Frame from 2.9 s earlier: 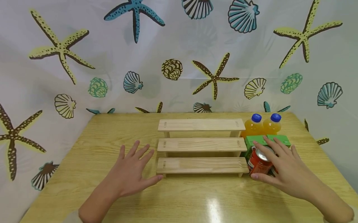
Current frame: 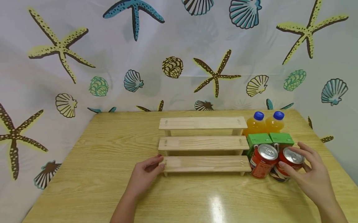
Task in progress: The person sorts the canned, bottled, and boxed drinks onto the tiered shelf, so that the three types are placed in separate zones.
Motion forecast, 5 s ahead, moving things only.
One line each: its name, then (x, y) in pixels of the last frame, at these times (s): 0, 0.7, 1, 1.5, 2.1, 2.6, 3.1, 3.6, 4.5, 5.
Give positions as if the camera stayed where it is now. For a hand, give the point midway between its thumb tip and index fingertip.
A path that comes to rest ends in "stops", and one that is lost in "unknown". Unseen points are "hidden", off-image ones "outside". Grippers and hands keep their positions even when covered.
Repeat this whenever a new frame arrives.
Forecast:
red cola can with blue and white pattern: (287, 164) (287, 164) (287, 164) (288, 164) (287, 164) (288, 164) (288, 164) (292, 163) (299, 158) (300, 157)
right hand: (264, 150) (265, 153) (265, 155) (267, 156) (267, 157) (268, 156) (267, 156) (273, 154) (280, 148) (281, 145)

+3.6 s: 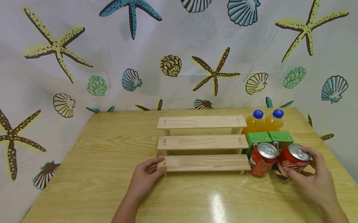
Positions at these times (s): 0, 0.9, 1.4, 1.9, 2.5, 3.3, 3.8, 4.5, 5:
red cola can with blue and white pattern: (291, 162) (298, 157) (300, 156) (298, 159) (293, 161) (268, 163) (259, 160) (241, 154) (229, 149)
right hand: (272, 152) (279, 146) (280, 143) (279, 146) (271, 148) (250, 150) (241, 148) (225, 144) (214, 139)

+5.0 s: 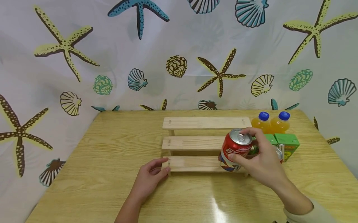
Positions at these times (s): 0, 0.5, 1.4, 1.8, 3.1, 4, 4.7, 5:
red cola can with blue and white pattern: (235, 151) (224, 148) (212, 138) (207, 135) (196, 122) (189, 115) (183, 112) (182, 110)
right hand: (220, 140) (210, 138) (198, 129) (193, 126) (183, 114) (176, 107) (170, 104) (168, 104)

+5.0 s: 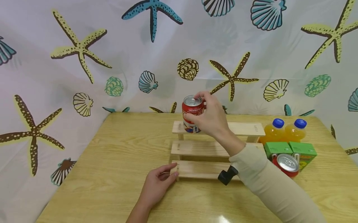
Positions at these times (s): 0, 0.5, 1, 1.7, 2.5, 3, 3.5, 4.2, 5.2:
right hand: (179, 107) (178, 107) (180, 105) (185, 108) (191, 112) (193, 117) (196, 120) (203, 126) (210, 131)

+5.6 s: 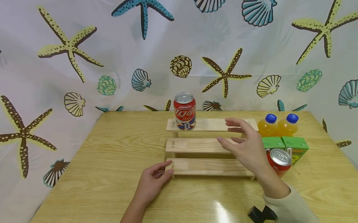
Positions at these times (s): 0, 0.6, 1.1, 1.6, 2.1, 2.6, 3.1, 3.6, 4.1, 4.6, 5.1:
right hand: (208, 127) (217, 131) (224, 134) (229, 138) (234, 140) (240, 144) (247, 146) (252, 149) (257, 150) (259, 151) (260, 153)

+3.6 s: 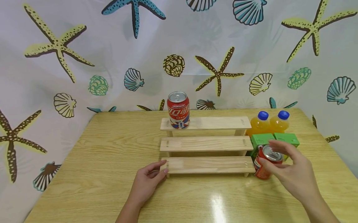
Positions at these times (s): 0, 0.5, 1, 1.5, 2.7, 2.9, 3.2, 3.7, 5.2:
right hand: (245, 146) (250, 147) (252, 149) (253, 150) (250, 153) stops

